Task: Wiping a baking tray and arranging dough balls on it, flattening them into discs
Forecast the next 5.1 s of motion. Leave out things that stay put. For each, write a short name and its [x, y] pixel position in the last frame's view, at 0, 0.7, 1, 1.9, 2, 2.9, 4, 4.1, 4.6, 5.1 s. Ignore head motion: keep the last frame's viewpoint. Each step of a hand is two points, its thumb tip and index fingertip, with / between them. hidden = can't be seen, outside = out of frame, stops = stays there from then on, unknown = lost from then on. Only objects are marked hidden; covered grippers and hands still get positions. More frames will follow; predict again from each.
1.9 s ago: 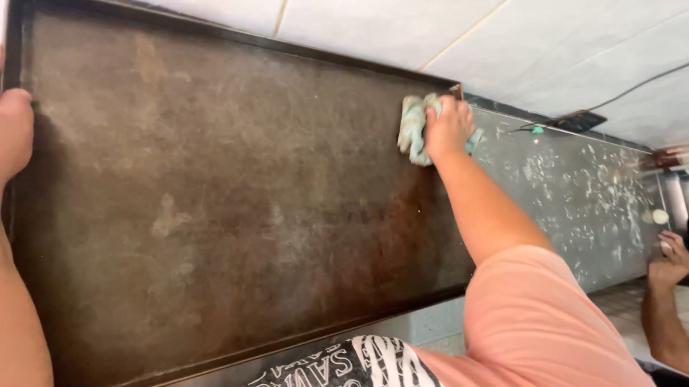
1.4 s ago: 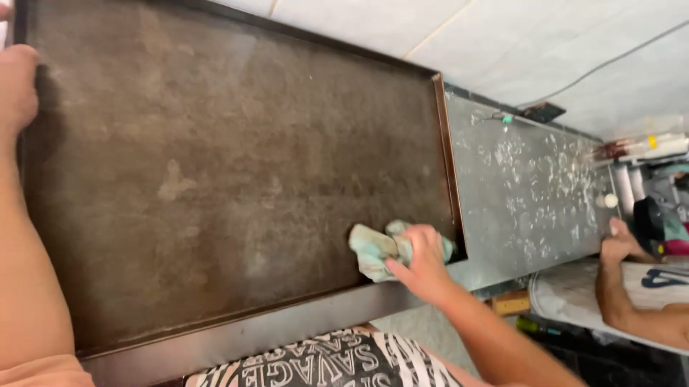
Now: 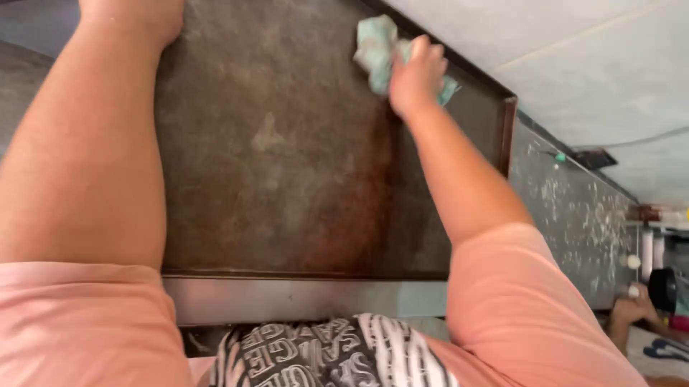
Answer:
green cleaning cloth: [384, 56] [342, 11] [339, 229] [247, 40] [249, 163] [466, 79] [449, 255] [499, 305] outside outside
right hand: [398, 65]/[412, 65] [359, 19]/[375, 20] [349, 222]/[356, 211] [225, 21]/[231, 17] [261, 168]/[258, 140] [479, 74]/[484, 73] [456, 272]/[443, 263] [491, 301]/[485, 296] outside outside

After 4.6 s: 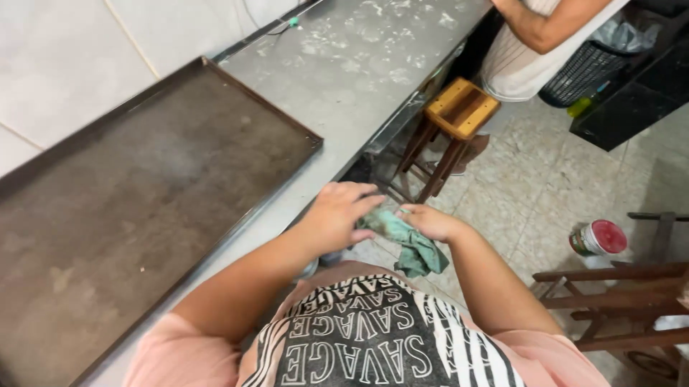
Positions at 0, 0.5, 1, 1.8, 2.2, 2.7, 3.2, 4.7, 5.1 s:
green cleaning cloth: [404, 239] [473, 216] [492, 203] [476, 238] [464, 246] [486, 199] [488, 222] [223, 168] [202, 111]
left hand: [369, 228]/[374, 198] [489, 195]/[488, 191] [459, 163]/[454, 163] [400, 204]/[402, 204] [413, 252]/[405, 237] [426, 193]/[431, 192] [421, 245]/[412, 232] [255, 157]/[229, 133] [230, 96]/[200, 83]
right hand: [401, 213]/[394, 218] [473, 235]/[478, 204] [520, 203]/[518, 192] [549, 227]/[537, 225] [519, 238]/[500, 245] [541, 204]/[545, 194] [544, 210]/[545, 204] [303, 147]/[299, 123] [312, 143]/[296, 130]

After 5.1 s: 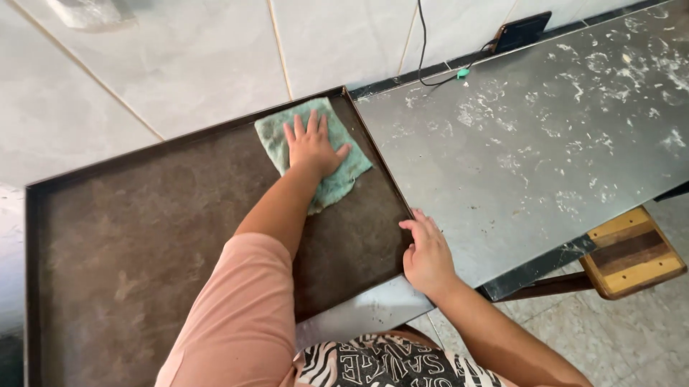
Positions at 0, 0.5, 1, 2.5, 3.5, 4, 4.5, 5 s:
green cleaning cloth: [312, 154] [322, 140] [358, 223] [66, 252] [251, 193] [190, 237] [337, 225] [86, 327]
left hand: [348, 150]/[324, 120] [353, 132]/[347, 109] [386, 242]/[401, 230] [124, 225]/[89, 207] [271, 196]/[272, 194] [222, 219]/[199, 196] [361, 244]/[362, 208] [115, 300]/[84, 275]
right hand: [413, 247]/[402, 226] [412, 246]/[402, 222] [414, 242]/[411, 229] [400, 250]/[396, 255] [388, 255]/[402, 259] [381, 257]/[399, 262] [387, 253]/[403, 257] [392, 256]/[413, 264]

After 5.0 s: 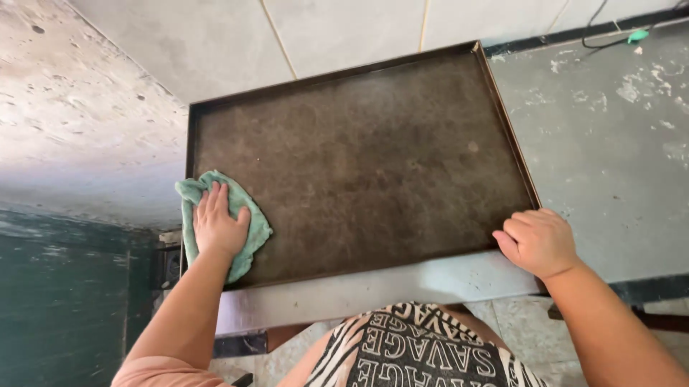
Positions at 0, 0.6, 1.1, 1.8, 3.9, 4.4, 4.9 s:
green cleaning cloth: [221, 224] [286, 127] [446, 102] [431, 208] [654, 219] hidden hidden
left hand: [245, 207]/[226, 182] [317, 112]/[290, 96] [485, 111]/[481, 83] [479, 244]/[461, 251] outside outside unknown
right hand: [498, 228]/[521, 242] [494, 229]/[512, 240] [500, 225]/[511, 232] [479, 247]/[512, 220] unknown

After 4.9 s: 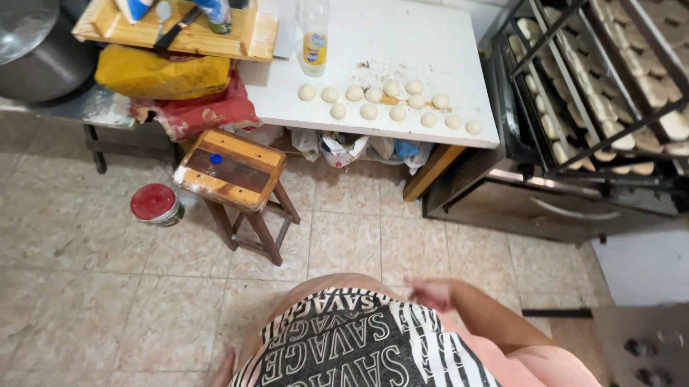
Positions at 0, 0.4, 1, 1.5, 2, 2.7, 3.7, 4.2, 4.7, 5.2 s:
white dough ball: [374, 94] [374, 94] [374, 94] [374, 94] [373, 91] [360, 83] [335, 137] [318, 174] outside outside
white dough ball: [354, 92] [354, 92] [354, 92] hidden hidden hidden hidden [338, 189] outside outside
white dough ball: [413, 87] [413, 87] [413, 87] [409, 81] [410, 62] hidden [407, 97] [392, 127] [310, 254] outside
white dough ball: [392, 88] [392, 88] [392, 88] [392, 88] [392, 88] [377, 77] [396, 84] [376, 110] [289, 261] outside
right hand: [412, 273]/[404, 294] [480, 195]/[451, 202] [422, 83]/[428, 85] [407, 76]/[415, 77] [402, 63]/[409, 64] [375, 73]/[384, 66] [402, 74]/[393, 82] [376, 105]/[371, 109] [301, 259]/[291, 256] outside

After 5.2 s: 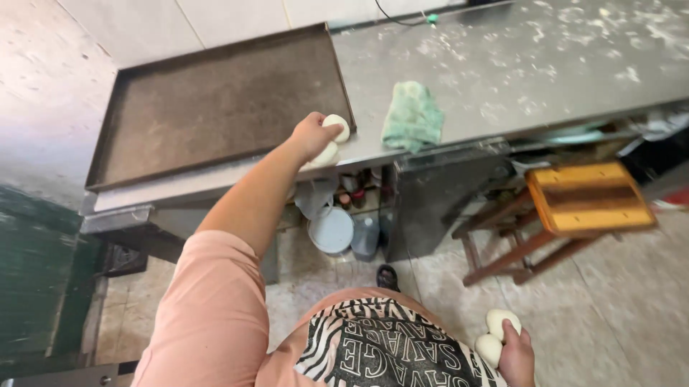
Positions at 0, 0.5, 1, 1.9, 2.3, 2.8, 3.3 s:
white dough ball: [324, 153] [309, 129] [294, 118] [332, 105] [318, 91] stops
white dough ball: [489, 349] [493, 228] [480, 209] [415, 108] [332, 72] [317, 79] [320, 76]
white dough ball: [503, 324] [495, 186] [482, 167] [411, 67] [320, 43] [301, 51] [307, 46]
left hand: [340, 127]/[328, 126] [331, 114]/[335, 116] [322, 115]/[304, 107] [338, 88]/[330, 76] [283, 121]/[275, 107] [256, 139]/[253, 135] [257, 141]/[254, 136]
right hand: [512, 320]/[512, 329] [500, 186]/[498, 176] [488, 163]/[493, 153] [408, 60]/[415, 51] [313, 35]/[323, 29] [294, 50]/[300, 44] [299, 39]/[307, 27]

